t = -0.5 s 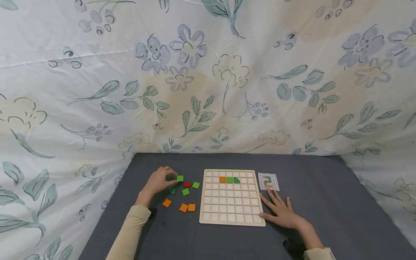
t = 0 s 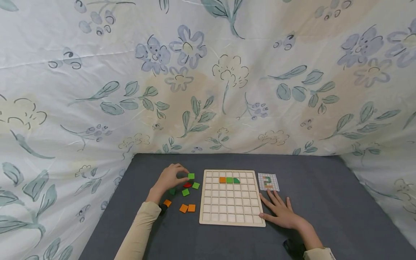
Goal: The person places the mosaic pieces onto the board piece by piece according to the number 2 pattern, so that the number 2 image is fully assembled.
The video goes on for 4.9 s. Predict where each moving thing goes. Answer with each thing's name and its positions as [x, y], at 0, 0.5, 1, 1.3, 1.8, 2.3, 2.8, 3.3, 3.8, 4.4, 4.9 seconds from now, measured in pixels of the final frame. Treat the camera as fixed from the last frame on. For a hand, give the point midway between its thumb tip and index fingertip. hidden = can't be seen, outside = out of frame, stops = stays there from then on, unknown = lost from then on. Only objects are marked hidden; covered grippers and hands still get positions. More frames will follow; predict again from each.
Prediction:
light green square tile: [191, 176] [201, 176] [211, 178] [217, 178] [224, 181] [230, 184] [235, 187] stops
left hand: [190, 178] [200, 177] [210, 179] [215, 179] [223, 182] [230, 185] [235, 187] [237, 187] [237, 188] [238, 187] [232, 185]

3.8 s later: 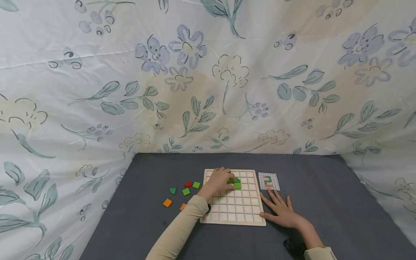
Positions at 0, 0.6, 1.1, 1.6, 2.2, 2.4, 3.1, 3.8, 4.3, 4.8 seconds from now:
left hand: [237, 187] [238, 187] [233, 185] [223, 183] [212, 181] [207, 181] [190, 183] [176, 189] stops

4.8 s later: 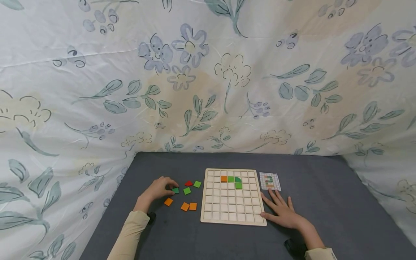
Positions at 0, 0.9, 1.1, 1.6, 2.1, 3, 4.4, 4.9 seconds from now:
dark green quarter-circle tile: [176, 190] [182, 188] [186, 187] [197, 188] [207, 187] [222, 187] [236, 191] [236, 192]
left hand: [177, 191] [183, 190] [187, 190] [198, 190] [208, 190] [223, 190] [237, 194] [236, 192]

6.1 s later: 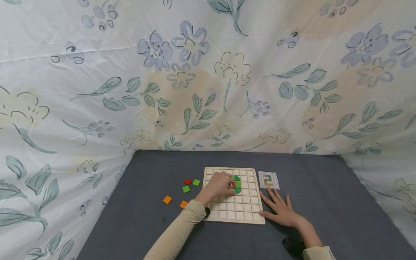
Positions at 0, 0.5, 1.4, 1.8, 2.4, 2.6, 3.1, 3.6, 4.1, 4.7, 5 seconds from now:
light green square tile: [196, 182] [196, 182] [196, 182] [196, 182] [196, 182] [196, 182] [196, 183] [198, 181] [205, 183] [215, 184] [220, 185]
left hand: [237, 192] [231, 189] [211, 184] [203, 183] [196, 183] [195, 183] [195, 185] [197, 184] [205, 184] [215, 185] [220, 186]

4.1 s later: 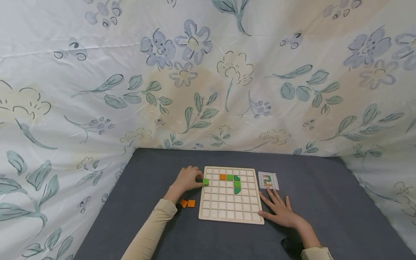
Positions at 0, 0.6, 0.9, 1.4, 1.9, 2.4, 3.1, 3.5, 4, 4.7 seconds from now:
light green square tile: [205, 182] [216, 183] [220, 184] [227, 187] [229, 189] stops
left hand: [205, 183] [215, 184] [220, 185] [226, 188] [229, 191] [230, 192] [224, 189] [219, 187] [210, 184] [198, 178]

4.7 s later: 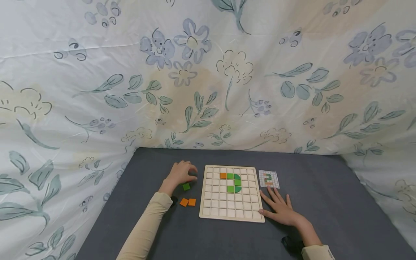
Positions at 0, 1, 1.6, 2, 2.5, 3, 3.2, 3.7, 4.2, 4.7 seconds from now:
red mosaic tile: hidden [189, 179] [191, 178] [193, 178] [193, 177] [193, 177] [192, 177] [194, 177] [198, 178] [205, 180]
left hand: [198, 177] [191, 181] [193, 179] [196, 180] [196, 179] [194, 178] [193, 179] [195, 180] [200, 180] [207, 182]

